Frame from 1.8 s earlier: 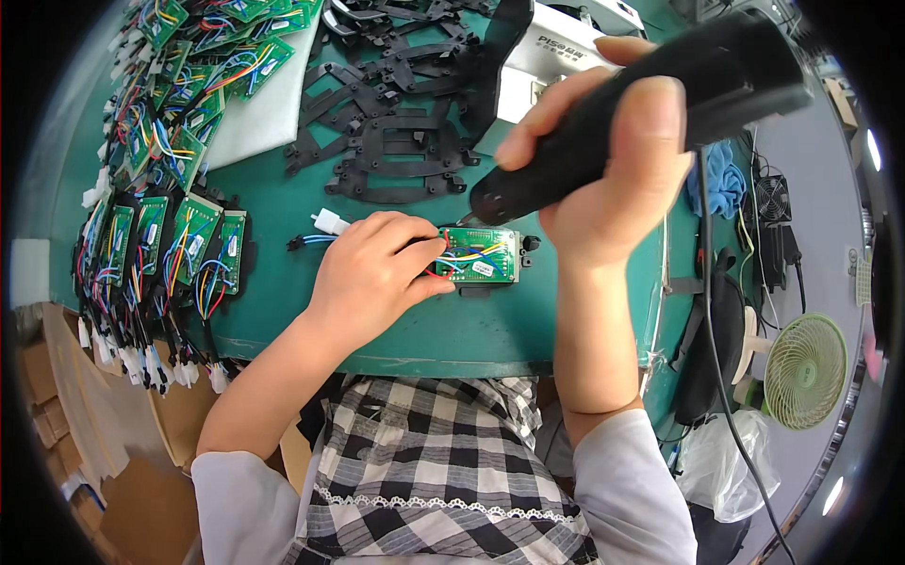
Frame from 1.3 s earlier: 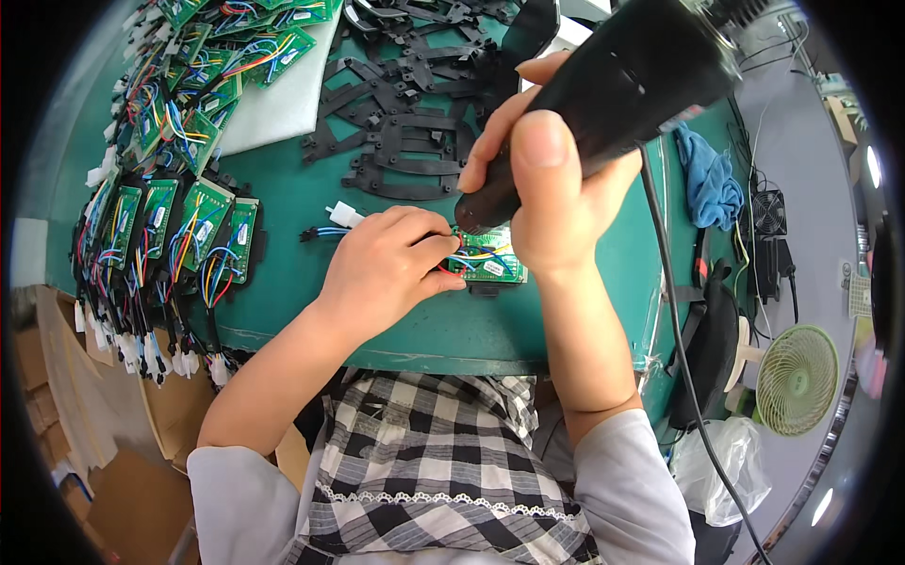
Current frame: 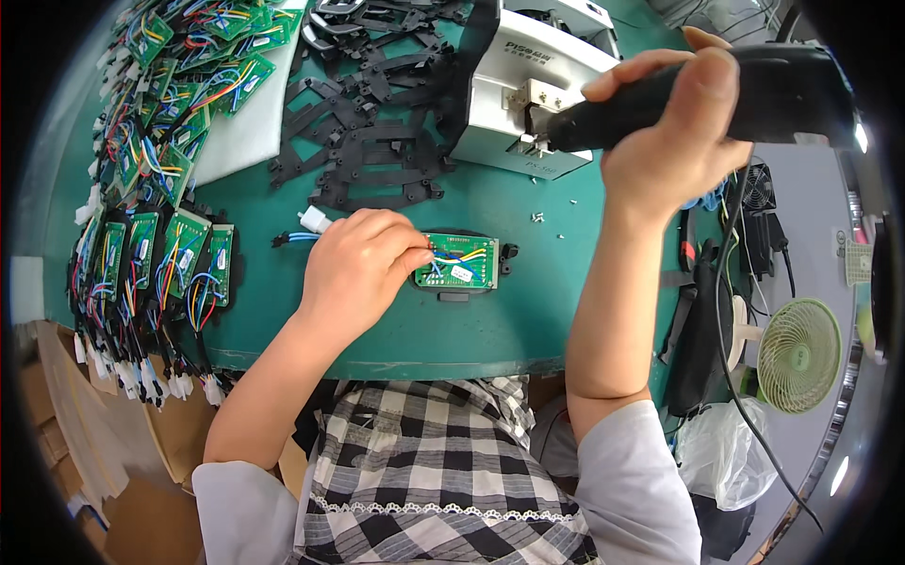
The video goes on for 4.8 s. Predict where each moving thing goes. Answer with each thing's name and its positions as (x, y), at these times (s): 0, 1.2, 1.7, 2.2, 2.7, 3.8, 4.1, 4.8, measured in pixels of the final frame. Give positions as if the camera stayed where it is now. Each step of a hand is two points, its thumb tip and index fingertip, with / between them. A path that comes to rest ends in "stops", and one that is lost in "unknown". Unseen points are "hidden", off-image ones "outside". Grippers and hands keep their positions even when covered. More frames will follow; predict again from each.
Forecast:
black electric screwdriver: (693, 102) (596, 193) (651, 187) (624, 188) (655, 204) (646, 197) (679, 179) (705, 101)
green circuit board on black bracket: (455, 263) (448, 266) (87, 231) hidden hidden hidden hidden hidden
green circuit board with wires: hidden hidden hidden hidden hidden (429, 254) (437, 253) (448, 244)
black plastic bracket: hidden hidden hidden hidden (405, 157) (459, 270) stops
left hand: (424, 257)/(414, 247) (426, 271)/(424, 231) (88, 243)/(77, 232) (380, 88)/(350, 82) (399, 143)/(410, 126) (407, 255)/(412, 233) (425, 305)/(416, 227) (418, 273)/(411, 231)
right hand: (722, 56)/(684, 29) (693, 177)/(606, 101) (731, 165)/(674, 125) (699, 168)/(642, 128) (737, 203)/(688, 146) (721, 189)/(668, 140) (743, 159)/(698, 119) (732, 60)/(698, 43)

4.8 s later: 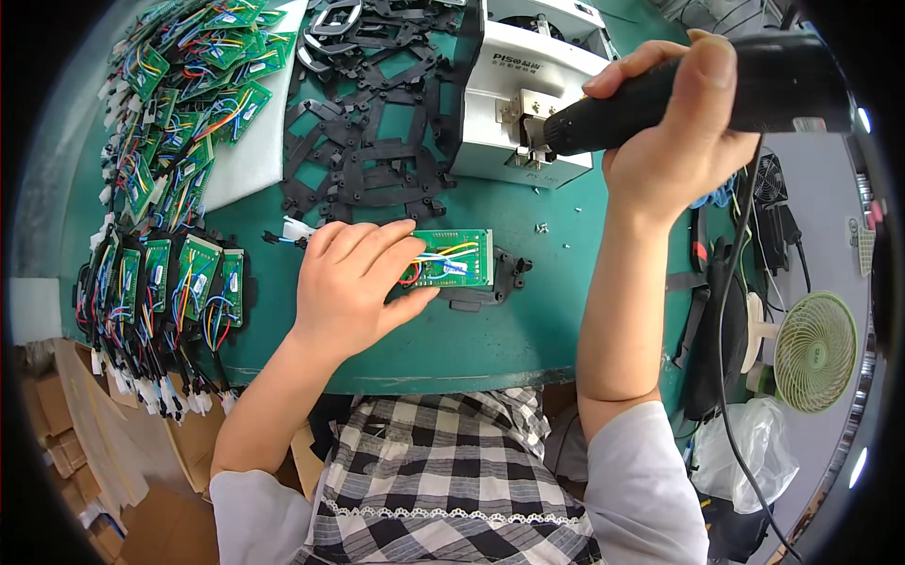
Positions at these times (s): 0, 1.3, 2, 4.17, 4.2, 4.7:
black electric screwdriver: (693, 96) (660, 181) (682, 161) (584, 119) (565, 115) (446, 95)
green circuit board with wires: (450, 258) (469, 271) (462, 269) (457, 266) stops
left hand: (423, 288)/(412, 248) (444, 297)/(442, 254) (441, 308)/(433, 259) (422, 294)/(413, 261) (421, 293)/(414, 261) (426, 291)/(421, 258)
right hand: (714, 48)/(683, 33) (667, 176)/(635, 119) (733, 135)/(687, 90) (614, 62)/(561, 38) (577, 63)/(529, 39) (358, 150)/(388, 93)

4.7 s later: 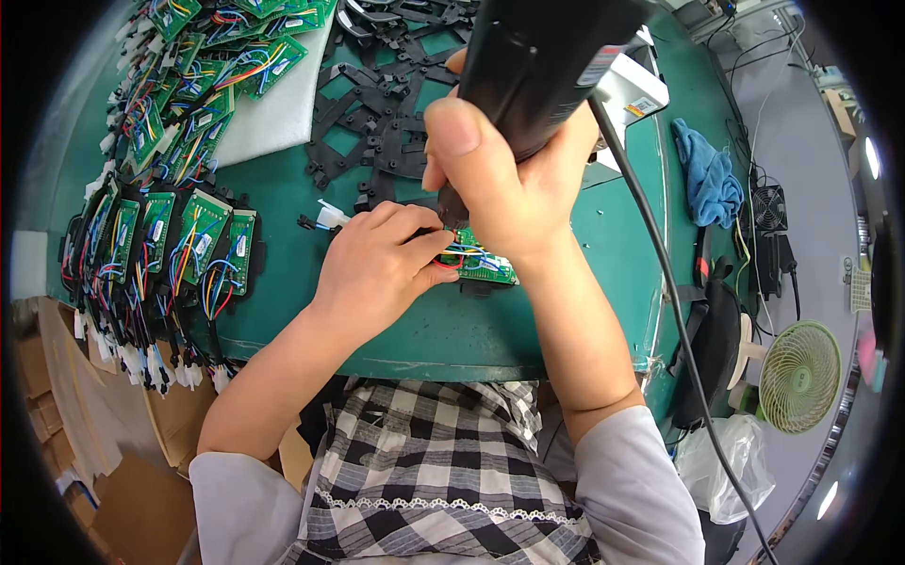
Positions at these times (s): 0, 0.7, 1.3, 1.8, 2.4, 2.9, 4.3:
black electric screwdriver: (530, 78) (746, 121) (617, 179) (572, 165) (665, 208) (650, 193) (646, 207)
black plastic bracket: (479, 274) (484, 266) (476, 276) (472, 280) (503, 252) hidden hidden
left hand: (445, 276)/(446, 241) (439, 261)/(438, 238) (440, 245)/(440, 232) (432, 243)/(434, 234) (468, 282)/(483, 233) (75, 221)/(57, 218) outside
right hand: (436, 112)/(462, 64) (796, 88)/(747, 53) (624, 196)/(572, 98) (496, 241)/(487, 127) (766, 191)/(699, 117) (725, 169)/(671, 129) (716, 189)/(663, 150)

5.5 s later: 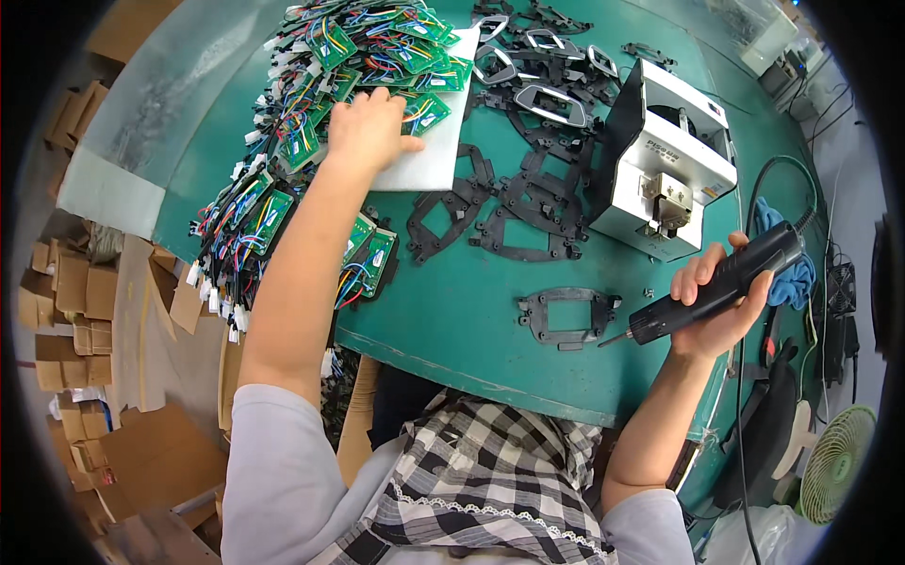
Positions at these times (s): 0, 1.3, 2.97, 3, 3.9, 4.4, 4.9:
black electric screwdriver: (714, 284) (787, 213) (720, 268) (721, 265) (754, 269) (732, 293) (721, 320)
green circuit board with wires: hidden (563, 284) (566, 316) (567, 315) (576, 306) stops
left hand: (415, 141)/(395, 109) (536, 313)/(550, 271) (538, 338)/(560, 297) (538, 338)/(559, 297) (548, 329)/(550, 276) stops
right hand: (772, 276)/(733, 230) (803, 188)/(792, 158) (702, 278)/(695, 216) (708, 275)/(699, 215) (776, 261)/(756, 204) (727, 305)/(721, 237) (716, 327)/(712, 262)

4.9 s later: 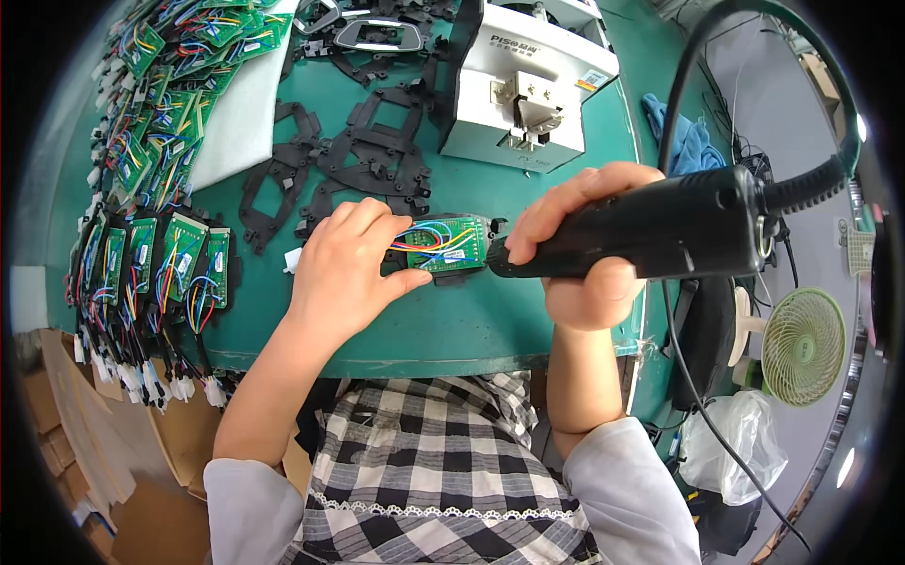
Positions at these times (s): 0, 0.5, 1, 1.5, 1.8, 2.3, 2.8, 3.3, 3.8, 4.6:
black electric screwdriver: (629, 230) (703, 85) (555, 88) (447, 65) (597, 86) (683, 73) (519, 134) (461, 149) (630, 183) (607, 178)
green circuit board with wires: (447, 243) (447, 251) (450, 250) (447, 254) (450, 251) (448, 253) (449, 256) (444, 264) (458, 246) hidden
black plastic bracket: (454, 253) (456, 258) (454, 258) (449, 270) (454, 259) (453, 261) (448, 274) (443, 281) (470, 247) hidden
left hand: (415, 281)/(404, 222) (417, 285)/(406, 246) (416, 281)/(410, 246) (416, 277)/(411, 245) (417, 280)/(411, 245) (406, 260)/(406, 244) (409, 253)/(406, 242) (405, 257)/(407, 250) (446, 286)/(452, 228) (288, 236)/(271, 192)
right hand: (624, 243)/(600, 158) (740, 31)/(694, 25) (602, 38)/(529, 25) (342, 141)/(378, 66) (606, 30)/(563, 20) (709, 20)/(663, 14) (466, 154)/(473, 89) (367, 271)/(390, 133) (743, 155)/(655, 69) (691, 150)/(625, 99)

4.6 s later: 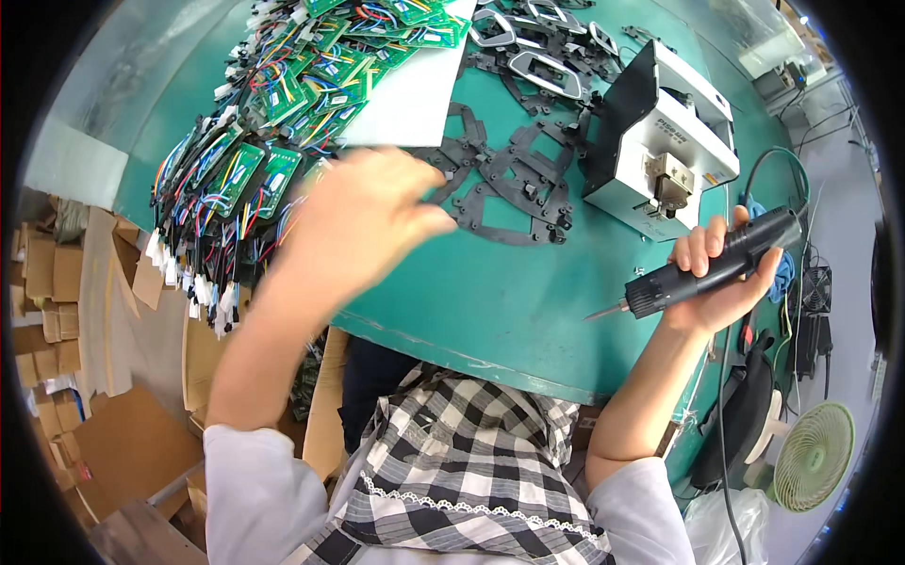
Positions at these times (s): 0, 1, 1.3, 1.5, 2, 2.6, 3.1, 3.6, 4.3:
black electric screwdriver: (710, 264) (726, 282) (719, 281) (718, 274) (718, 275) (799, 273) (800, 208) (754, 259) (736, 245)
green circuit board with wires: hidden (279, 94) (279, 94) (282, 99) (375, 150) (544, 266) (529, 256) (558, 285) (564, 288)
black plastic bracket: hidden (549, 161) (555, 286) (555, 286) (555, 286) (555, 286) (555, 286) (555, 286) (561, 296)
left hand: (434, 224)/(430, 180) (513, 149)/(515, 140) (397, 107)/(417, 95) (261, 98)/(297, 72) outside (521, 296)/(515, 241) (509, 289)/(503, 231) (536, 316)/(541, 258) (545, 319)/(553, 265)
right hand: (777, 257)/(741, 202) (787, 285)/(759, 222) (780, 284)/(751, 223) (779, 275)/(748, 219) (776, 273)/(748, 223) (848, 293)/(823, 220) (822, 180)/(801, 158) (791, 244)/(760, 206) (741, 238)/(724, 195)

